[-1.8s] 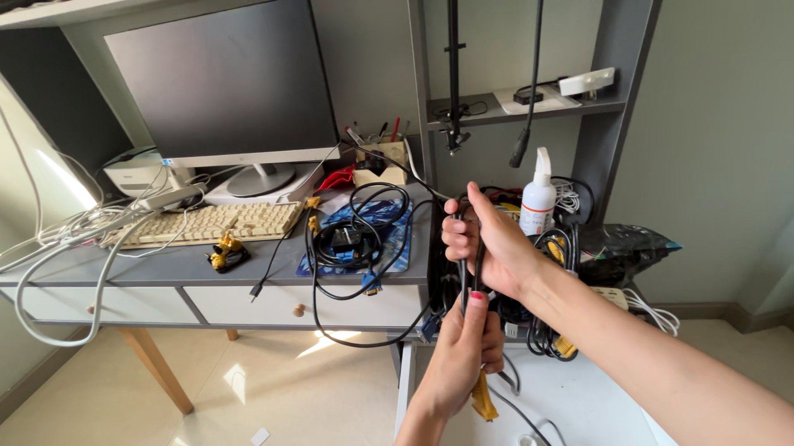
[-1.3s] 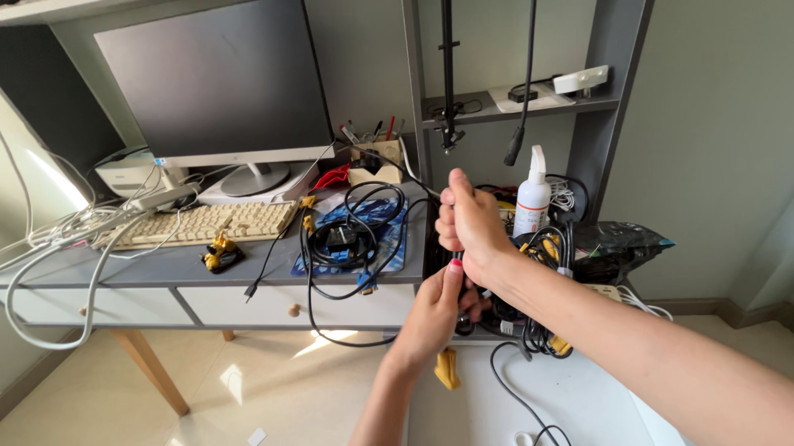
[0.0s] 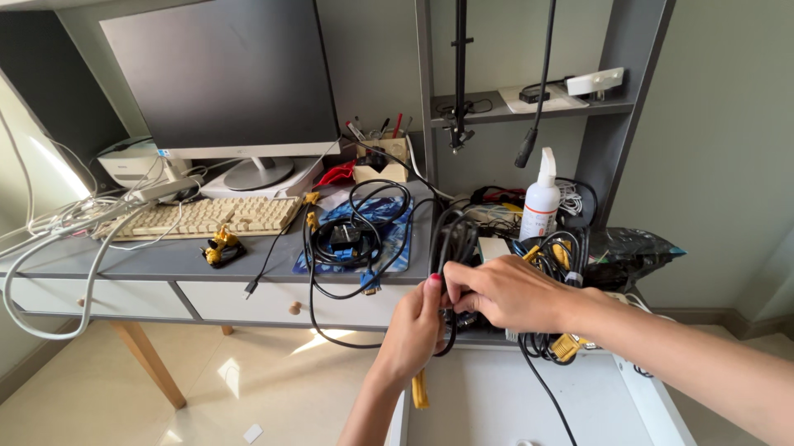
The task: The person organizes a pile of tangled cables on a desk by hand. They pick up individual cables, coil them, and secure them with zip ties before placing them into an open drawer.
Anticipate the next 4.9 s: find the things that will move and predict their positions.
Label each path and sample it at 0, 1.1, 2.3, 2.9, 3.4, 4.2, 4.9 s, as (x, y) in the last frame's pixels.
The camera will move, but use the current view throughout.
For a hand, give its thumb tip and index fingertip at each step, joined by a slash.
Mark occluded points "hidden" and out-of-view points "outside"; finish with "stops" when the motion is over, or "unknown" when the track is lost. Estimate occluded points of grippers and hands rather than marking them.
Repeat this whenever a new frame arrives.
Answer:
black cable with yellow connectors: (447, 285) (399, 299) (451, 335) (469, 323) (471, 327) (489, 346) (484, 336)
left hand: (432, 273)/(453, 304) (395, 288)/(405, 317) (450, 337)/(472, 355) (472, 327)/(490, 345) (467, 328)/(495, 353) (505, 349)/(502, 382) (488, 336)/(495, 376)
right hand: (458, 307)/(462, 294) (491, 333)/(492, 350) (469, 274)/(458, 275) (498, 243)/(473, 263) (468, 263)/(458, 266) (514, 279)/(473, 283) (468, 258)/(438, 257)

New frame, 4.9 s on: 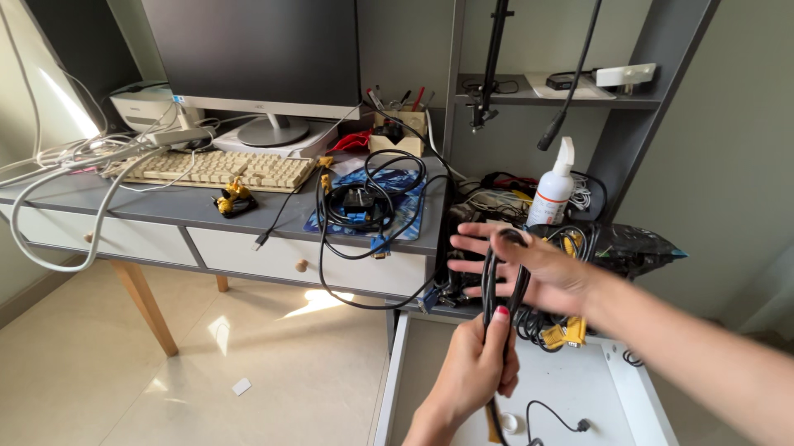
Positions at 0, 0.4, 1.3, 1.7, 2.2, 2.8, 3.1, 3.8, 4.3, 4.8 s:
black cable with yellow connectors: (500, 310) (504, 307) (399, 252) (438, 272) (471, 274) (478, 288) (478, 297) (495, 293) (482, 293) (484, 297)
left hand: (503, 311)/(505, 349) (509, 301)/(520, 334) (385, 242)/(413, 268) (432, 254)/(442, 292) (469, 259)/(488, 297) (479, 277)/(481, 313) (475, 289)/(478, 331) (504, 301)/(491, 322) (487, 291)/(497, 316) (461, 277)/(510, 330)
right hand: (496, 231)/(462, 230) (497, 208)/(506, 241) (496, 390)/(499, 405) (501, 319)/(505, 326) (487, 293)/(498, 314) (497, 291)/(518, 296) (539, 256)/(552, 273) (532, 234)/(545, 239) (500, 242)/(490, 246) (477, 246)/(486, 255)

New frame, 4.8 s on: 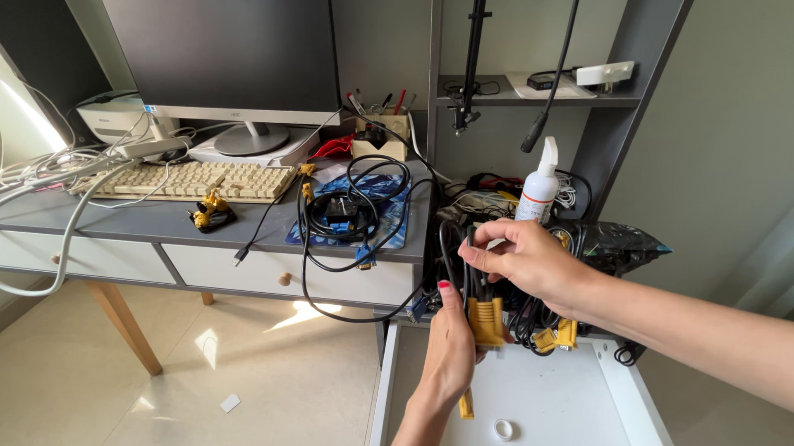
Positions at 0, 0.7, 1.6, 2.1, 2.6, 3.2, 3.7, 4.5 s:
black cable with yellow connectors: (471, 304) (487, 320) (445, 312) (470, 326) (498, 346) (508, 350) (507, 347) (501, 357)
left hand: (448, 284)/(500, 335) (493, 304)/(507, 336) (453, 298)/(470, 322) (488, 311)/(494, 340) (520, 336)/(516, 357) (483, 311)/(529, 355) (524, 339)/(527, 343) (517, 361)/(502, 351)
right hand: (463, 252)/(472, 260) (464, 245)/(463, 249) (484, 272)/(490, 291) (482, 244)/(480, 264) (474, 253)/(463, 263) (476, 255)/(498, 273) (479, 258)/(502, 278) (493, 276)/(505, 296)

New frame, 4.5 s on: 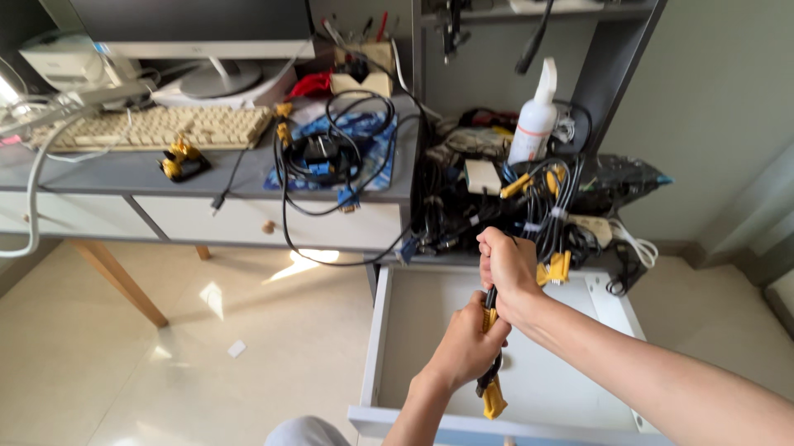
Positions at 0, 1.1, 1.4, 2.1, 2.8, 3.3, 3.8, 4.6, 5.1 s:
black cable with yellow connectors: (491, 316) (487, 384) (488, 382) (459, 362) (451, 343) (455, 301) (454, 284) (468, 288) (475, 291)
small white tape roll: (502, 384) (502, 384) (502, 384) (496, 377) (501, 340) (487, 300) (478, 283) (488, 271) (497, 276)
left hand: (508, 319)/(494, 310) (500, 384)/(500, 394) (499, 380)/(499, 388) (470, 361)/(472, 362) (461, 341)/(468, 344) (467, 300)/(473, 304) (469, 279)/(472, 280) (481, 284)/(489, 288) (489, 292)/(492, 295)
right hand: (482, 234)/(494, 254) (479, 324)/(488, 333) (476, 310)/(473, 335) (489, 393)/(489, 364) (498, 352)/(490, 333) (491, 308)/(484, 292) (487, 284)/(480, 279) (488, 252)/(489, 251) (494, 253)/(496, 251)

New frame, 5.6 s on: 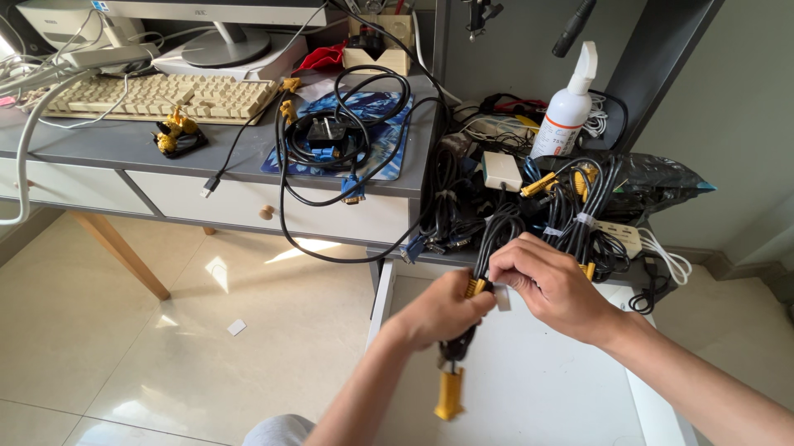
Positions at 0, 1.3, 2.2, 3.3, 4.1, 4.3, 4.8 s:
black cable with yellow connectors: (479, 285) (471, 282) (475, 269) (476, 266) (457, 270) (463, 271) (455, 270)
small white tape roll: (501, 297) (496, 294) hidden (492, 285) (486, 267) (488, 273) (482, 269)
left hand: (493, 299)/(487, 300) (479, 299)/(461, 289) (482, 282)/(463, 270) (461, 280)/(458, 274) (467, 277)/(457, 278) (479, 283)/(462, 291) (459, 259)/(471, 277)
right hand: (498, 275)/(500, 272) (471, 260)/(474, 226) (471, 261)/(462, 267) (474, 257)/(471, 272) (468, 274)/(464, 268) (471, 272)/(466, 267) (470, 272)/(463, 273)

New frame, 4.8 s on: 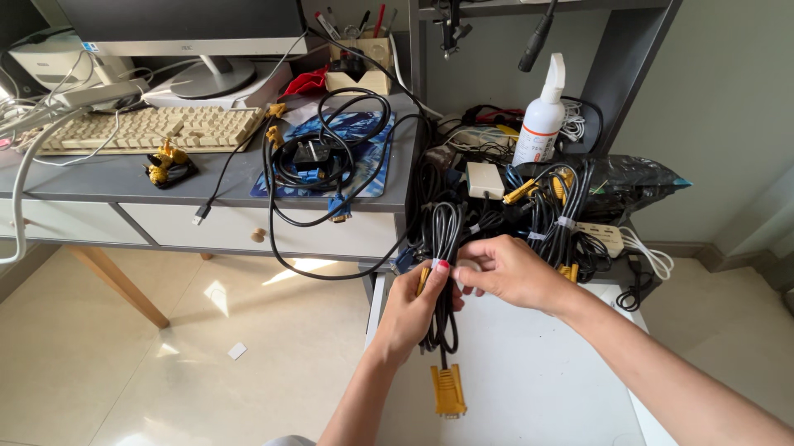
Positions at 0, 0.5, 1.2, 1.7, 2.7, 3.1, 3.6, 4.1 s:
black cable with yellow connectors: (440, 273) (437, 276) (441, 277) (446, 266) (444, 251) (451, 254) (450, 253) (446, 249)
small white tape roll: (466, 270) (463, 270) (465, 270) (469, 265) (468, 246) (475, 245) (473, 240) (473, 238)
left hand: (444, 261)/(457, 278) (434, 260)/(450, 289) (433, 257)/(461, 276) (436, 252)/(429, 258) (458, 275)/(440, 249) (467, 275)/(460, 253) (458, 265)/(455, 250) (442, 260)/(441, 242)
right hand: (455, 273)/(449, 275) (456, 280)/(447, 270) (452, 273)/(439, 272) (456, 263)/(449, 258) (460, 255)/(458, 249) (466, 250)/(462, 252) (460, 249)/(457, 245) (467, 248)/(454, 237)

